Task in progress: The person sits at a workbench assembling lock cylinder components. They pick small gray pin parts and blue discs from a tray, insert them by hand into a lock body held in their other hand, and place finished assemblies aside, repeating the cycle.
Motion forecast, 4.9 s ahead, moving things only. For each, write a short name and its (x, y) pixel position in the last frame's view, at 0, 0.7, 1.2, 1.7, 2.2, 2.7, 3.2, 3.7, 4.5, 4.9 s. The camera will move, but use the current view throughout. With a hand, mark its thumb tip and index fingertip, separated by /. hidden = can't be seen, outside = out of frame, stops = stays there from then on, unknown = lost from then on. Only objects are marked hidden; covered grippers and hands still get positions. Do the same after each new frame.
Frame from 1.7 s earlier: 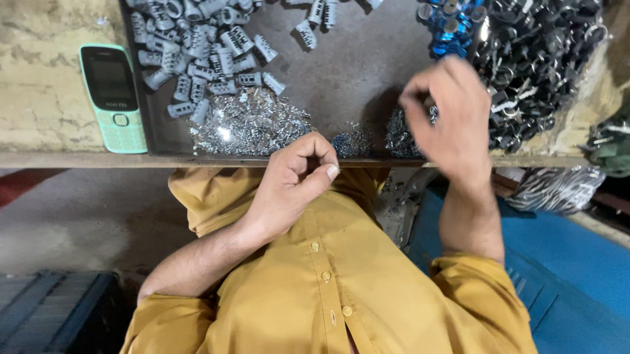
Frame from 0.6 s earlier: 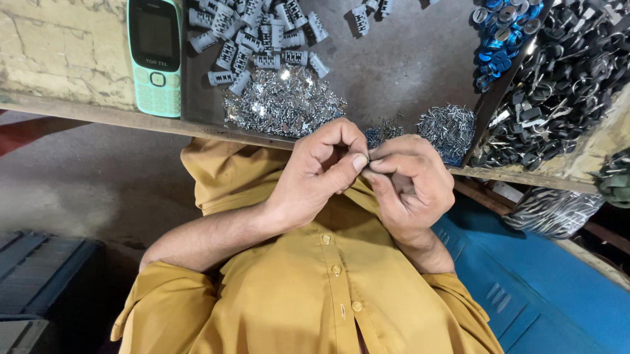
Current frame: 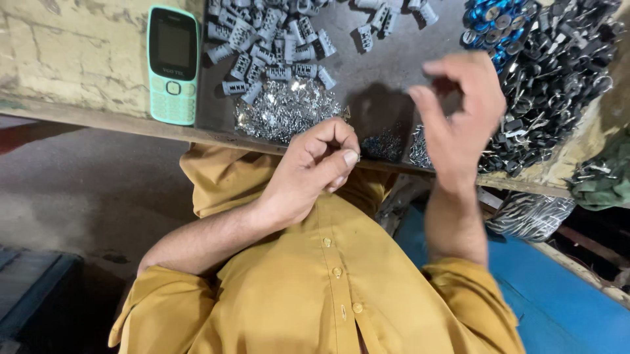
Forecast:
gray lock cylinder: (365, 37) (372, 151) (369, 172) (370, 168) (354, 151) (356, 159) (357, 168) (358, 161) (359, 149) (355, 154)
pair of black-headed keys on a ring: hidden hidden hidden hidden hidden hidden hidden hidden (593, 116) (409, 159)
left hand: (355, 158)/(349, 160) (354, 153)/(349, 156) (364, 171)/(353, 169) (364, 170)/(357, 168) (358, 160)/(359, 156) (343, 157)/(346, 147) (362, 178)/(364, 170) (365, 182)/(366, 160) (379, 158)/(376, 143) (365, 156)/(373, 149)
right hand: (406, 93)/(424, 75) (363, 149)/(369, 132) (369, 166)/(378, 153) (374, 165)/(382, 156) (362, 169)/(382, 140) (492, 62)/(495, 56) (370, 172)/(379, 153) (349, 196)/(368, 169) (596, 124)/(614, 116) (441, 161)/(444, 143)

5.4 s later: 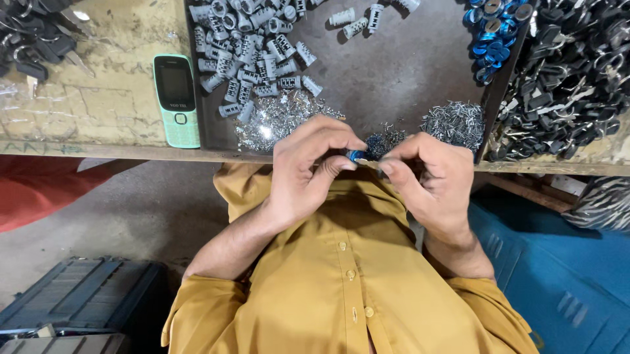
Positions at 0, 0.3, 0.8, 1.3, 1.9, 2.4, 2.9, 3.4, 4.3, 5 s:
gray lock cylinder: (348, 155) (359, 118) (377, 57) (386, 54) stops
blue disc cap: (354, 155) (354, 157) (388, 57) (396, 48) stops
pair of black-headed keys on a ring: (379, 167) (372, 165) (396, 108) (422, 44) stops
left hand: (357, 159)/(356, 144) (343, 162)/(357, 144) (295, 127)/(280, 106) (272, 123)/(256, 115) (278, 133)/(264, 126) (271, 135)/(259, 130) (269, 132)/(261, 128) (268, 129)/(261, 127) (264, 124)/(264, 122) (272, 136)/(265, 133)
right hand: (384, 158)/(392, 163) (377, 159)/(386, 161) (395, 49)/(403, 45) (490, 124)/(509, 99) (494, 153)/(503, 123) (491, 151)/(495, 130) (489, 143)/(496, 129) (488, 140)/(493, 129) (368, 107)/(352, 98) (363, 132)/(362, 126)

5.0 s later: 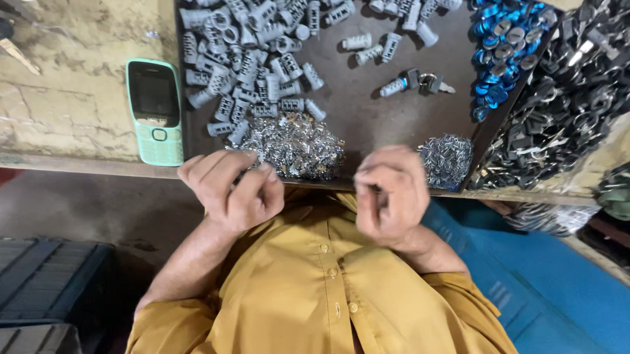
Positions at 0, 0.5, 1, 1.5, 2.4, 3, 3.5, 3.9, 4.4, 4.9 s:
tiny metal lock part: hidden hidden hidden hidden (370, 198) (370, 194) (376, 199) (381, 203) stops
left hand: (265, 167)/(260, 168) (361, 229)/(357, 220) (355, 216)/(351, 210) (331, 184)/(320, 183) (361, 201)/(358, 200) (364, 194)/(360, 195) (357, 198)/(353, 200) (372, 213)/(367, 214) (380, 200)/(379, 205) (377, 204)/(374, 205)
right hand: (360, 172)/(362, 172) (365, 221)/(373, 220) (364, 206)/(377, 204) (405, 116)/(411, 115) (372, 194)/(384, 195) (378, 193)/(381, 185) (453, 178)/(460, 177) (473, 173)/(473, 180) (385, 207)/(399, 206) (380, 204)/(398, 205)

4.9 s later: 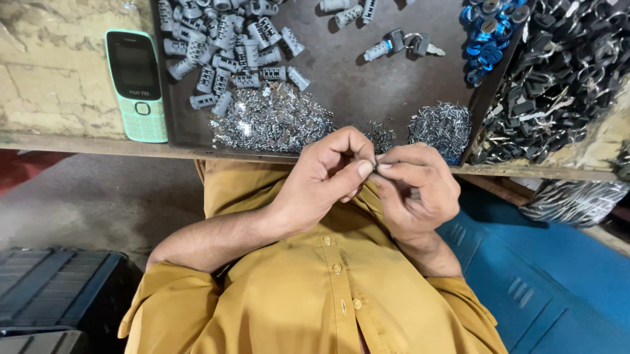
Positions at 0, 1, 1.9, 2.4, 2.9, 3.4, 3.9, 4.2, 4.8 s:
gray lock cylinder: hidden (336, 110) (348, 163) (351, 151) (346, 161) (350, 151) (329, 129) hidden hidden
blue disc cap: hidden hidden hidden hidden hidden hidden hidden (463, 4) (358, 159)
tiny metal lock part: (376, 167) (322, 134) hidden hidden hidden hidden hidden hidden hidden
left hand: (369, 165)/(366, 167) (314, 140)/(310, 143) (340, 165)/(320, 162) (338, 150)/(328, 155) (333, 162)/(322, 160) (339, 156)/(330, 153) (328, 145)/(327, 138) (322, 147)/(326, 136) (343, 170)/(340, 162)
right hand: (373, 166)/(391, 164) (335, 113)/(345, 90) (351, 162)/(352, 149) (353, 152)/(359, 138) (347, 159)/(349, 145) (352, 152)/(357, 141) (371, 126)/(380, 113) (475, 30)/(479, 12) (355, 171)/(371, 144)

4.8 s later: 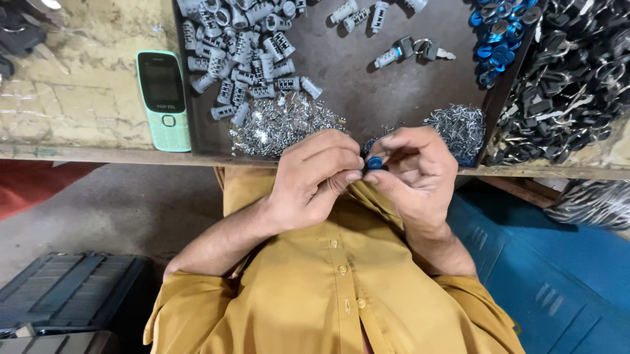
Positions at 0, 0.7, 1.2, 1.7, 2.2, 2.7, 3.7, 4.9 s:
gray lock cylinder: (386, 59) (386, 59) (386, 59) (363, 169) hidden hidden hidden hidden
gray lock cylinder: hidden hidden (338, 130) (340, 145) hidden hidden hidden hidden
blue disc cap: (374, 163) (357, 144) (344, 130) (347, 147) hidden hidden hidden hidden
pair of black-headed keys on a ring: (422, 48) (422, 48) (415, 44) (370, 162) (374, 175) (369, 175) hidden hidden
left hand: (360, 174)/(357, 167) (368, 169)/(376, 147) (340, 131)/(346, 121) (349, 151)/(351, 135) (343, 178)/(360, 164) (351, 190)/(360, 166) (310, 131)/(303, 114) (319, 167)/(312, 156)
right hand: (371, 175)/(386, 149) (354, 175)/(368, 159) (432, 54)/(442, 23) (376, 162)/(375, 149) (378, 178)/(397, 159) (376, 176)/(382, 166) (547, 64)/(532, 46) (337, 158)/(332, 142)

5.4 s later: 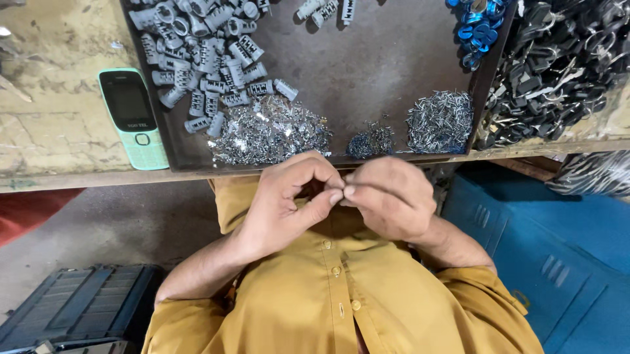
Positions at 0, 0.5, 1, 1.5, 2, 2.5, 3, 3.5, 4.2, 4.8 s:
left hand: (335, 194)/(332, 188) (321, 175)/(314, 175) (352, 168)/(348, 169) (357, 170)/(352, 172) (353, 165)/(352, 169) (349, 157)/(346, 164) (351, 159)/(346, 165) (353, 160)/(354, 167) (348, 162)/(347, 167) (351, 161)/(343, 162)
right hand: (347, 180)/(352, 176) (366, 134)/(368, 124) (372, 161)/(375, 157) (359, 166)/(374, 162) (370, 160)/(372, 154) (429, 140)/(437, 116) (467, 119)/(470, 120) (366, 167)/(376, 166) (357, 165)/(372, 162) (354, 157)/(364, 157)

